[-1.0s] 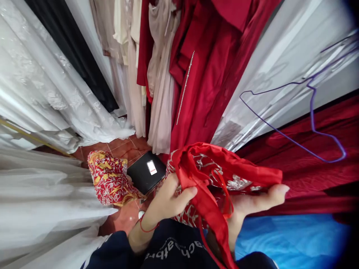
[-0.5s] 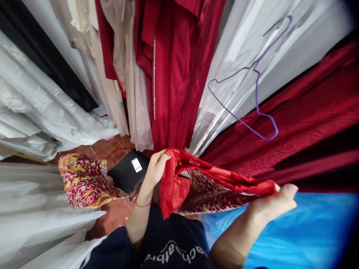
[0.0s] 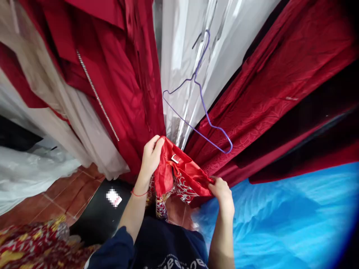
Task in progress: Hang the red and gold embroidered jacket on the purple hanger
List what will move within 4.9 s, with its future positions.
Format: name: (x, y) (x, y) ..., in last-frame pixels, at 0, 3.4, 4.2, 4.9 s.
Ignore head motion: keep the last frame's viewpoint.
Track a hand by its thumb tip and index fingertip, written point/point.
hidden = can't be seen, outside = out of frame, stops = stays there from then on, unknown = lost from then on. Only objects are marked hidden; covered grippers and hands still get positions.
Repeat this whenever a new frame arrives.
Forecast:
red embroidered skirt with drawstring: (178, 176) (191, 138) (178, 132) (171, 130)
purple wire hanger: (196, 105) (196, 105) (195, 90) (193, 88)
left hand: (164, 138)/(160, 148) (177, 103)/(177, 103) (167, 98)/(167, 96) (158, 103)/(161, 98)
right hand: (207, 183)/(207, 181) (313, 118)/(296, 129) (190, 124)/(191, 127) (186, 137)/(187, 138)

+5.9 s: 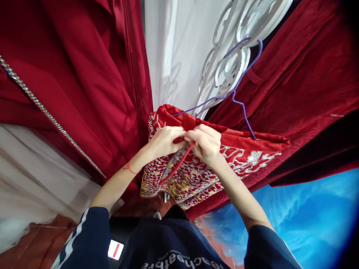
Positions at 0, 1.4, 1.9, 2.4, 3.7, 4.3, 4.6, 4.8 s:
red embroidered skirt with drawstring: (194, 164) (198, 160) (197, 161) (202, 166) (207, 157) (211, 154) (205, 145) (195, 157)
left hand: (187, 142)/(185, 142) (166, 159)/(164, 157) (165, 162)/(166, 156) (170, 164)/(171, 162) (177, 135)/(176, 130) (183, 132)/(179, 135) (176, 140)/(171, 141) (177, 143)/(172, 143)
right hand: (187, 140)/(180, 134) (168, 158)/(167, 163) unknown

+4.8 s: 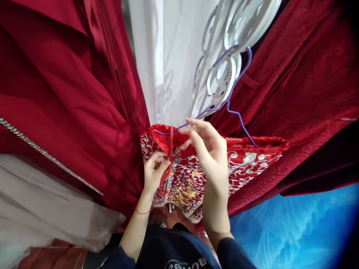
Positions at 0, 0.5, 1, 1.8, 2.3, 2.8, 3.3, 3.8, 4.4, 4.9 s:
red embroidered skirt with drawstring: (192, 173) (189, 181) (194, 169) (190, 189) (208, 180) (207, 167) (205, 182) (222, 181) (230, 176) (211, 169)
left hand: (171, 159)/(167, 158) (175, 168)/(170, 169) (176, 178)/(176, 172) (149, 142)/(151, 147) (151, 157)/(160, 153) (155, 150)/(155, 149) (184, 176)/(177, 172) (170, 149)/(168, 153) (151, 142)/(148, 141) (151, 135)/(145, 125)
right hand: (197, 135)/(187, 125) (173, 157)/(178, 157) (190, 164)/(190, 182) (193, 158)/(194, 162) (207, 152)/(206, 158) (194, 192)/(183, 177) (186, 169)/(180, 167) (193, 155)/(188, 151) (204, 147)/(202, 144) (273, 150)/(282, 138)

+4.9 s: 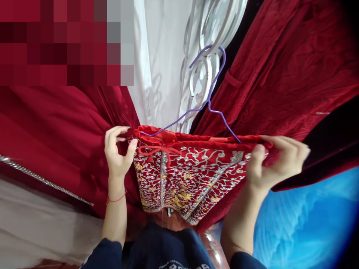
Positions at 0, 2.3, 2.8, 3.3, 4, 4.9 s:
red embroidered skirt with drawstring: (188, 172) (195, 183) stops
red and gold embroidered jacket: hidden hidden hidden hidden outside (102, 212)
purple wire hanger: (206, 109) (206, 109) (206, 109) (206, 109) (206, 109) (213, 112)

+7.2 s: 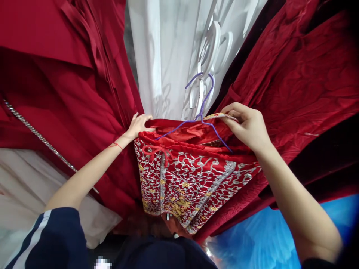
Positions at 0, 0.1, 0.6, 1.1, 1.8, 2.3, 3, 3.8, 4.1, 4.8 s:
red and gold embroidered jacket: (191, 129) (189, 125) (183, 124) (183, 131) (180, 132) (170, 133) (154, 159) (155, 160) (163, 169) (141, 173)
left hand: (155, 127)/(152, 121) (151, 121)/(148, 114) (139, 126)/(125, 127) (128, 132)/(125, 130) (132, 164)/(125, 164) (107, 169)/(105, 164) (172, 183)/(173, 176) (148, 133)/(146, 131) (166, 149)/(150, 148) (148, 146)/(130, 142)
right hand: (220, 116)/(219, 117) (220, 116)/(220, 117) (224, 118)/(225, 117) (232, 122)/(229, 123) (236, 128)/(232, 126) (238, 124)/(234, 124) (241, 125)/(237, 125) (236, 126)/(239, 127) (234, 134)/(238, 129) (240, 134)/(233, 132)

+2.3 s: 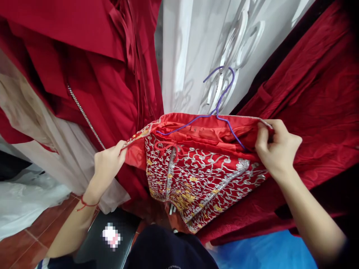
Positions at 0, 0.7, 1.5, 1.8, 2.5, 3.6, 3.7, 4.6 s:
red and gold embroidered jacket: (182, 126) (164, 148) (164, 149) (171, 159) (150, 157) (154, 158) (154, 160) (160, 176)
left hand: (124, 148)/(124, 144) (176, 173)/(179, 168) (162, 123)/(161, 122) (177, 141)/(163, 138) (160, 134)/(146, 128) (163, 135)/(152, 129) (163, 136)/(153, 129) (168, 143)/(156, 134)
right hand: (260, 127)/(256, 126) (263, 128)/(259, 128) (257, 128)/(261, 131) (255, 138)/(261, 133) (263, 139)/(255, 137) (277, 196)/(280, 198) (261, 190)/(265, 198) outside

